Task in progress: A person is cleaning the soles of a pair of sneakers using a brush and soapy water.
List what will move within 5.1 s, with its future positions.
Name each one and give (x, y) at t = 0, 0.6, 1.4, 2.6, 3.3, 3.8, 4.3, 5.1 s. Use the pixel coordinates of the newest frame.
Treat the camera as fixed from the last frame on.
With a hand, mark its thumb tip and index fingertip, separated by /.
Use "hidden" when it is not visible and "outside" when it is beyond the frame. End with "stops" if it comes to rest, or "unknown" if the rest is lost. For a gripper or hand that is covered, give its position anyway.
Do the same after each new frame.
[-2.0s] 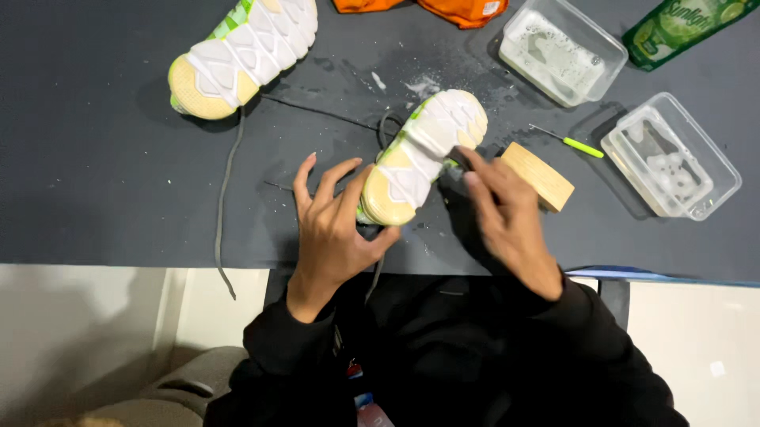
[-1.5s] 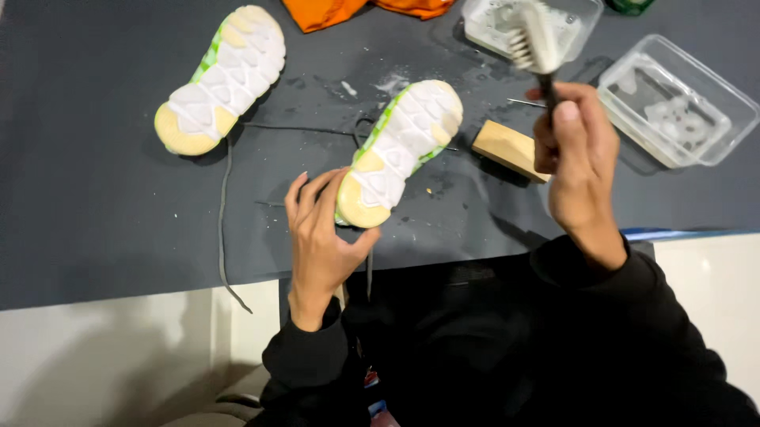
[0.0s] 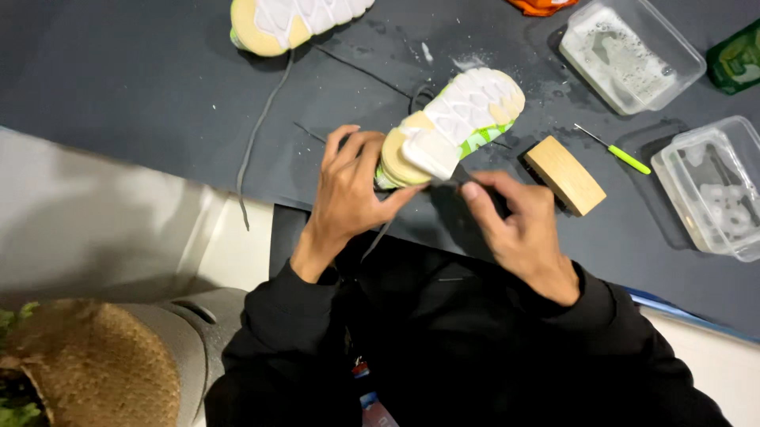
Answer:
white and green sneaker: (452, 125) (441, 130) (435, 128) (430, 126) (437, 140) (436, 138) (440, 141) (435, 148)
white scrub brush with black handle: (460, 174) (453, 195) (460, 175) (460, 189) (445, 179) (446, 185) (464, 171) (461, 175)
left hand: (428, 182)/(390, 147) (419, 177)/(381, 157) (421, 185)/(380, 155) (419, 181)/(382, 149) (419, 203)/(377, 175) (417, 194)/(381, 167) (425, 203)/(390, 162) (421, 213)/(387, 168)
right hand: (470, 185)/(462, 183) (457, 205)/(458, 202) (467, 181)/(464, 189) (461, 199)/(460, 194) (454, 188)/(453, 181) (455, 197)/(450, 189) (474, 182)/(467, 178) (469, 183)/(465, 179)

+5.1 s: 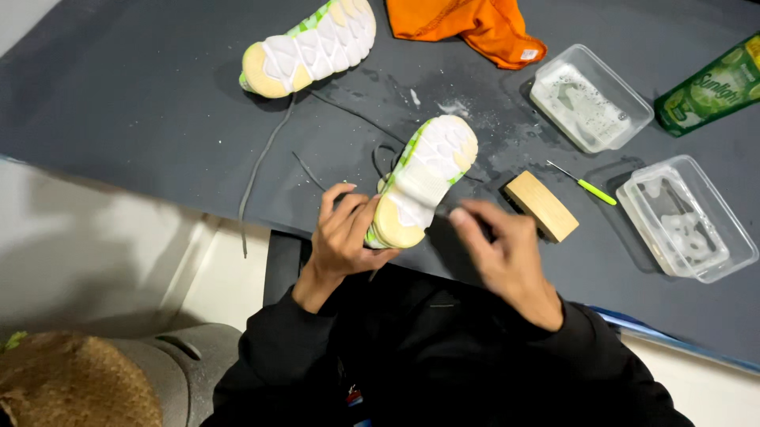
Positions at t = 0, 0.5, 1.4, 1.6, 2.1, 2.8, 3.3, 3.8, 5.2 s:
white and green sneaker: (424, 181) (427, 186) (423, 189) (423, 189) (425, 189) (425, 192) (418, 199) (410, 205) (412, 201)
white scrub brush with black handle: (448, 205) (448, 195) (441, 193) (434, 205) (432, 208) (434, 215) (481, 190) (486, 198) (658, 106)
left hand: (411, 240)/(380, 199) (413, 254)/(380, 204) (405, 256)/(375, 209) (408, 255)/(375, 211) (410, 254)/(376, 212) (407, 256)/(375, 212) (391, 261)/(356, 214) (373, 264)/(346, 219) (370, 255)/(347, 211)
right hand: (455, 212)/(451, 209) (458, 210)/(455, 210) (450, 201)/(447, 205) (441, 214)/(440, 218) (441, 218)/(441, 222) (443, 221)/(443, 230) (493, 189)/(489, 198) (491, 211)/(493, 209) (672, 121)/(630, 141)

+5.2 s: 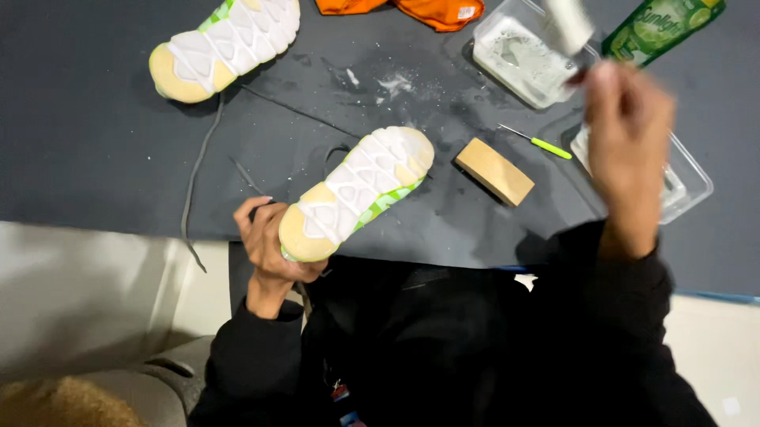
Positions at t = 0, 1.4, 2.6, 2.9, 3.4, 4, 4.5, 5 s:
white and green sneaker: (357, 193) (395, 147) (393, 145) (366, 173) (354, 179) (361, 172) (365, 169) (366, 168)
white scrub brush with black handle: (585, 56) (543, 47) (537, 55) (510, 68) (480, 96) (419, 139) (375, 164) (378, 167)
left hand: (321, 257)/(293, 215) (377, 194)/(341, 162) (367, 196)/(338, 160) (338, 227)/(303, 191) (322, 232)/(286, 193) (341, 228)/(308, 193) (345, 223)/(310, 192) (343, 221)/(309, 193)
right hand: (599, 70)/(566, 96) (547, 51)/(552, 55) (544, 79)/(542, 50) (523, 82)/(510, 90) (489, 103)/(487, 123) (429, 142)/(429, 159) (381, 170)/(391, 180) (386, 175)/(398, 184)

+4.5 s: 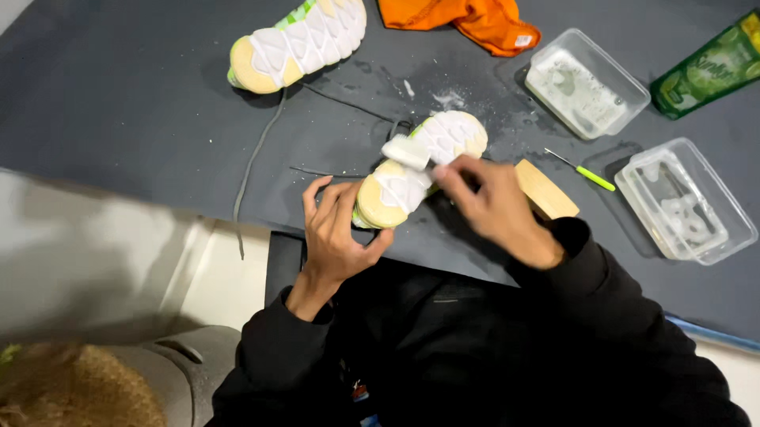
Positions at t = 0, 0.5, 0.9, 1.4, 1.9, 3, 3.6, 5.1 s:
white scrub brush with black handle: (431, 165) (432, 168) (425, 180) (417, 175) (412, 177) (433, 202) (478, 207) (527, 221)
left hand: (393, 218)/(364, 184) (391, 216)/(363, 185) (393, 217)/(363, 186) (393, 218)/(362, 187) (393, 217)/(363, 187) (394, 205)/(362, 203) (403, 205)/(380, 203) (409, 256)/(366, 211)
right hand: (437, 172)/(443, 183) (441, 177)/(449, 188) (431, 189)/(440, 193) (423, 185)/(433, 190) (419, 184)/(427, 191) (442, 214)/(455, 216) (486, 213)/(488, 225) (531, 226)/(524, 234)

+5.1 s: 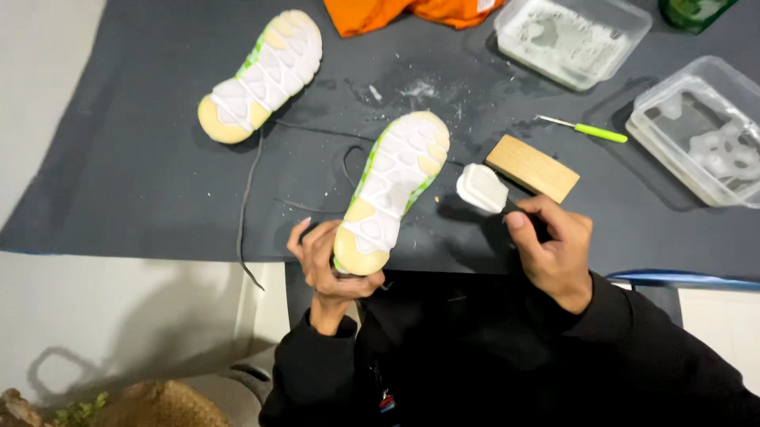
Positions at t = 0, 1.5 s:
white scrub brush with black handle: (508, 206) (414, 254)
left hand: (388, 270)/(340, 234) (394, 254)/(353, 239)
right hand: (513, 211)/(509, 220) (421, 260)/(425, 265)

